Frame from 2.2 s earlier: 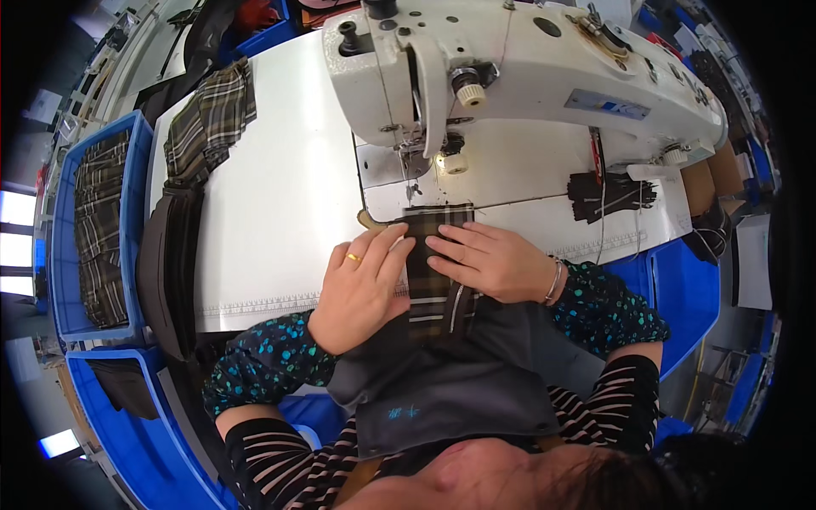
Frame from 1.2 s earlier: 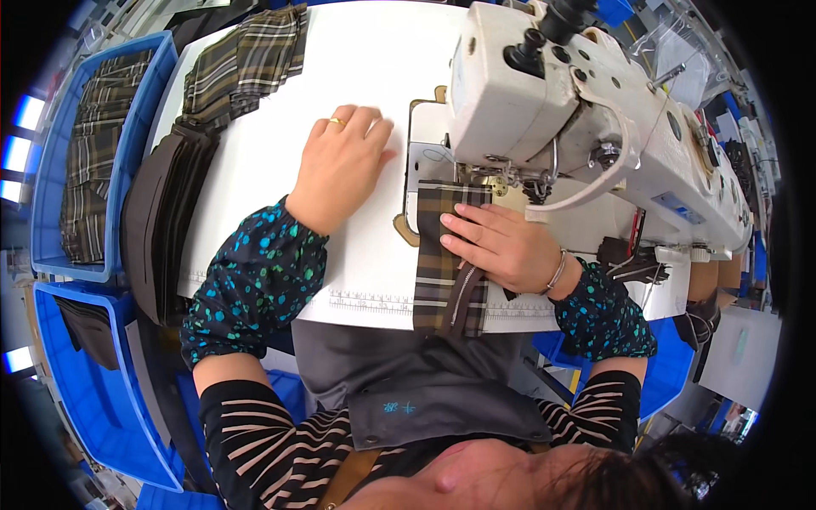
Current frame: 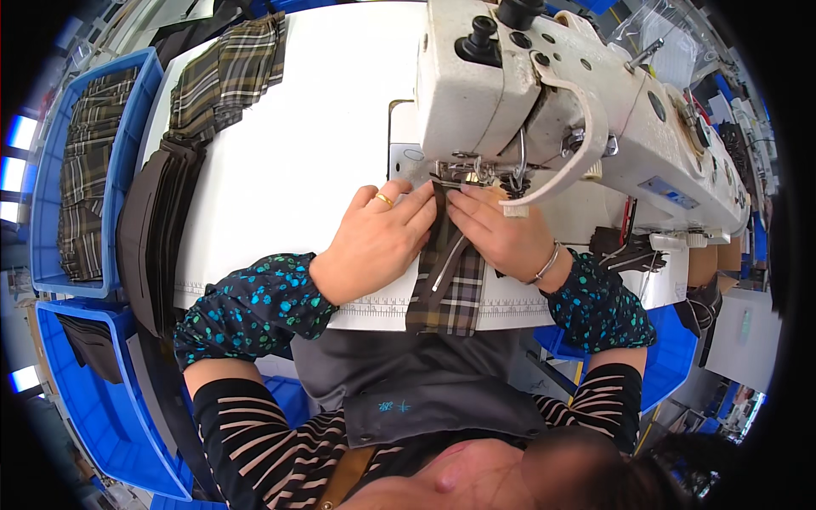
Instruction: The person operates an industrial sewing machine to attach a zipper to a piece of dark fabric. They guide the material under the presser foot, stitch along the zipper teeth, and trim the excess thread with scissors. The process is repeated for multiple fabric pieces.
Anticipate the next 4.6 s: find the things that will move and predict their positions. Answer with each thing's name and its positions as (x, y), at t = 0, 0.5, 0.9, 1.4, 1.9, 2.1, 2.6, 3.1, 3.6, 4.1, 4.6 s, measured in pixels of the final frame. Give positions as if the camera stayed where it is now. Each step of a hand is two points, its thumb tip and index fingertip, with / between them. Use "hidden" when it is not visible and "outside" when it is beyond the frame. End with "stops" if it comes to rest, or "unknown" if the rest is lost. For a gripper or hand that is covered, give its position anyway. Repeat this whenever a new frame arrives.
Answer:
plaid fabric piece: (451, 261) (453, 263) (452, 261) (453, 252) (453, 238) (447, 228) (452, 247) (447, 235) (450, 255) (462, 269) (464, 273)
dark brown zipper: (451, 255) (458, 247) (466, 236) (463, 237) (473, 267) (467, 262) (452, 344) (456, 236) (464, 269) (446, 254) (443, 256)
left hand: (416, 236)/(432, 200) (423, 234)/(440, 196) (422, 232)/(438, 194) (420, 219)/(434, 184) (408, 327)/(429, 307) (402, 319)/(420, 306) (424, 252)/(438, 198) (427, 264)/(437, 205) (431, 267)/(430, 206) (421, 268)/(426, 208) (421, 265)/(431, 199)
right hand: (472, 227)/(451, 208) (472, 222)/(457, 204) (473, 213)/(467, 208) (470, 202)/(455, 192) (458, 313)/(443, 296) (447, 303)/(439, 286) (459, 323)/(453, 303) (453, 266)/(448, 248) (459, 252)/(451, 230) (459, 238)/(443, 211) (453, 242)/(443, 211)

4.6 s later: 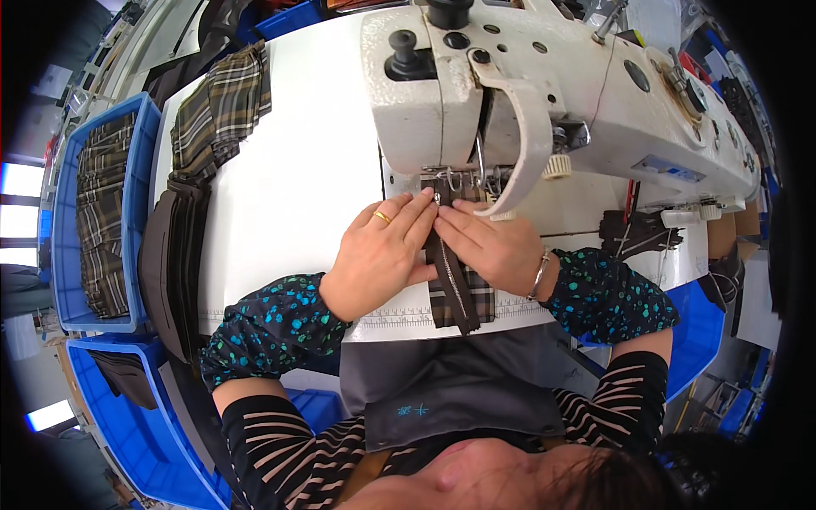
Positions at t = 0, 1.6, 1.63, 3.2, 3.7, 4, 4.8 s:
plaid fabric piece: (472, 275) (472, 278) (472, 278) (475, 242) stops
dark brown zipper: (449, 261) (445, 257) (444, 258) (448, 238) stops
left hand: (429, 272)/(431, 206) (431, 270)/(429, 206) (431, 268)/(430, 206) (444, 326)/(459, 301) (441, 322)/(453, 302) (439, 323)/(451, 302) (440, 324)/(445, 312)
right hand: (458, 246)/(443, 217) (456, 257)/(446, 207) (457, 257)/(447, 206) (469, 324)/(472, 307) (466, 322)/(477, 312) (466, 321)/(476, 312) (456, 336)/(460, 316)

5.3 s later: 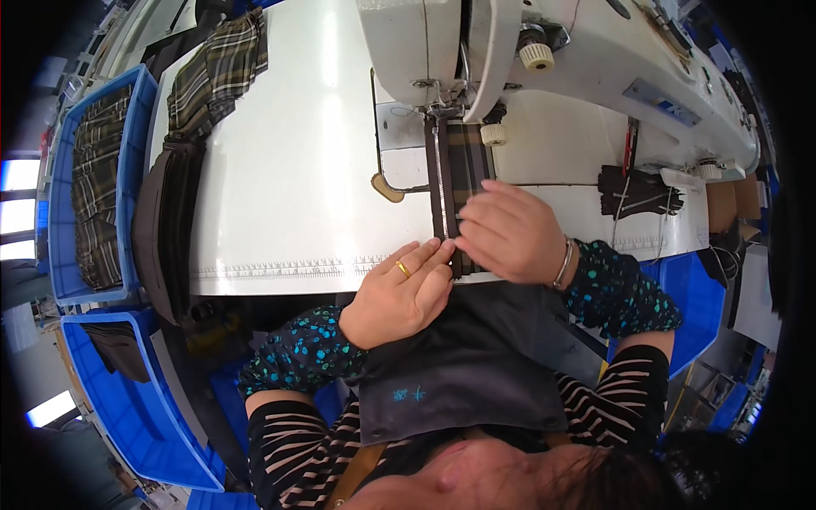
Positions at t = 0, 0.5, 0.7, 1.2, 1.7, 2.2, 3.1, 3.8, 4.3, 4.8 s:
plaid fabric piece: (467, 185) (473, 234) (474, 229) (470, 217) (468, 212) (470, 218) (479, 250) (481, 254) stops
dark brown zipper: (440, 189) (441, 197) (446, 194) (445, 194) (444, 191) (445, 193) (437, 225) (442, 230) (443, 226) (444, 218)
dark slotted fabric panel: (152, 232) (152, 232) (152, 232) (154, 216) (153, 214) (148, 242) (398, 238) (400, 233) (401, 232) (403, 226)
left hand: (443, 280)/(443, 269) (441, 280)/(440, 273) (435, 277)/(430, 258) (161, 228)/(157, 225) (160, 231)/(158, 224) (139, 235)/(131, 237) (419, 163)/(401, 123) (417, 151)/(415, 133) (419, 181)/(427, 135) (416, 159)/(416, 123)
right hand: (463, 248)/(466, 229) (447, 229)/(437, 166) (450, 230)/(440, 165) (452, 226)/(444, 162) (452, 223)/(444, 160) (450, 223)/(443, 160) (456, 219)/(447, 177) (461, 231)/(456, 187) (461, 229)/(449, 182) (458, 227)/(447, 179)

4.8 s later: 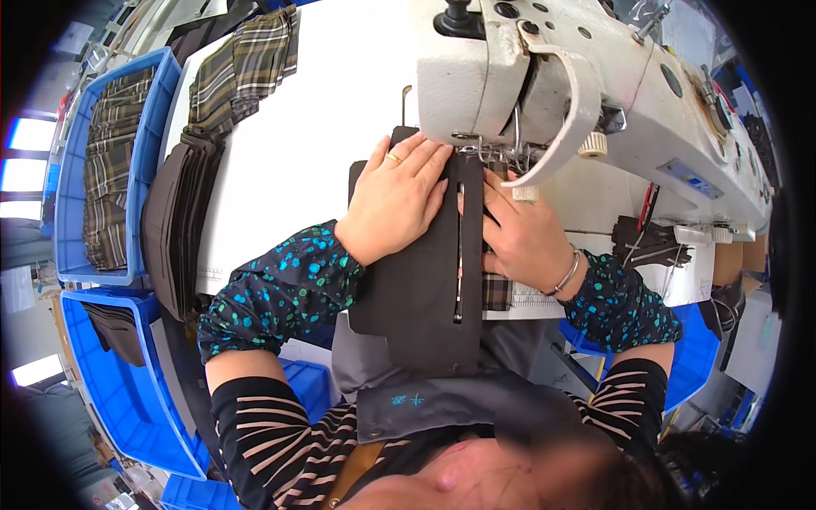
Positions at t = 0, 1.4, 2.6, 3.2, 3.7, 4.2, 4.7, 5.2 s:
plaid fabric piece: (496, 287) (502, 292) (501, 275) (498, 281) (500, 276) (497, 270) (500, 230) (502, 229)
dark brown zipper: (459, 249) (463, 233) (462, 234) (460, 235) (463, 228) stops
dark slotted fabric panel: (418, 255) (418, 236) (419, 234) (419, 234) (422, 232) (415, 228) (418, 221) (417, 220)
left hand: (438, 186)/(443, 149) (441, 221)/(458, 182) (446, 222)/(454, 185) (443, 220)/(454, 184) (444, 212)/(456, 176) (450, 315)/(456, 253) (429, 299)/(443, 269) (426, 296)/(440, 270)
right hand: (471, 258)/(467, 210) (475, 263)/(470, 208) (474, 244)/(473, 181) (466, 246)/(469, 184) (467, 240)/(474, 185) (468, 232)/(471, 186) (492, 306)/(489, 291) (476, 311)/(469, 294)

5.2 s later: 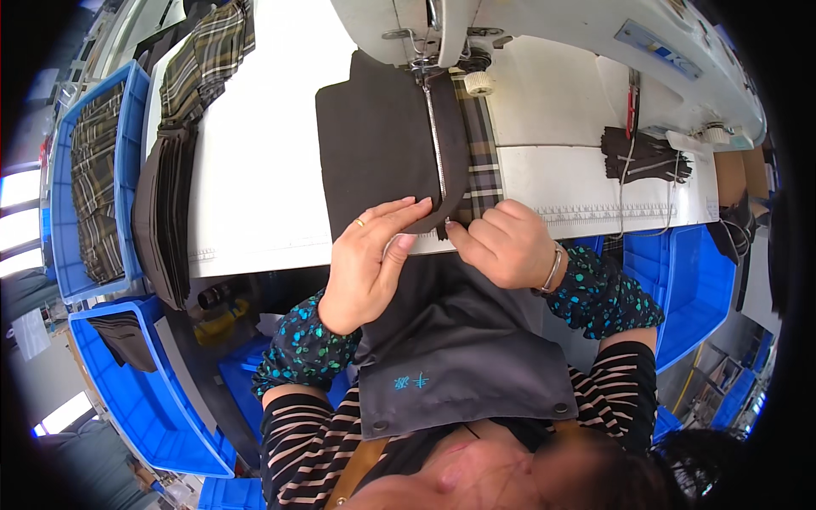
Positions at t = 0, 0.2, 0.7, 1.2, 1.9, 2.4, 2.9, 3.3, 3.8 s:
plaid fabric piece: (481, 156) (481, 158) (482, 160) (483, 162) (489, 208) (489, 206) (474, 148) stops
dark slotted fabric panel: (388, 156) (389, 158) (392, 163) (393, 166) (393, 169) (398, 166) (403, 165) stops
right hand: (469, 245)/(457, 226) (473, 244)/(460, 225) (474, 259)/(483, 256) (464, 263)/(487, 263) (454, 200)/(436, 133) (459, 201)/(438, 131) unknown

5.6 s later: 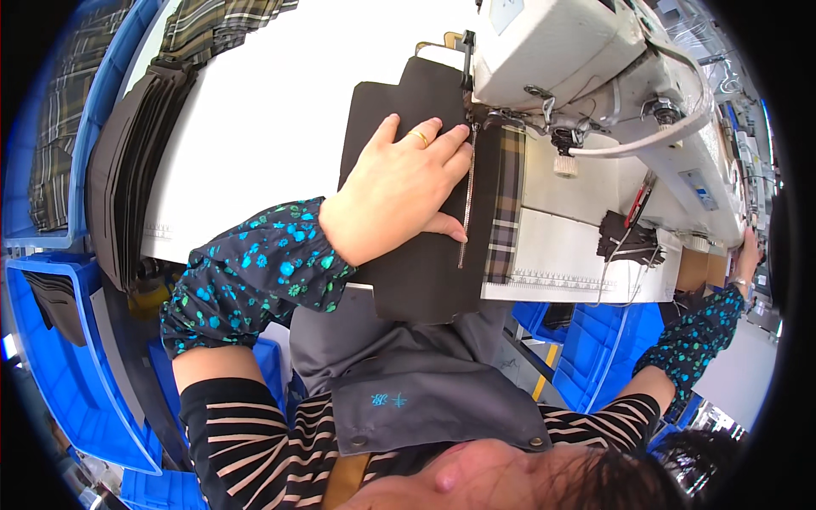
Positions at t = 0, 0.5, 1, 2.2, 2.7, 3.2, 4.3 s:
right hand: (749, 224)/(743, 221) (745, 247)/(744, 235) (491, 127)/(489, 119) (515, 231)/(518, 221) (747, 231)/(740, 223) (749, 239)/(743, 235) (746, 256)/(741, 241)

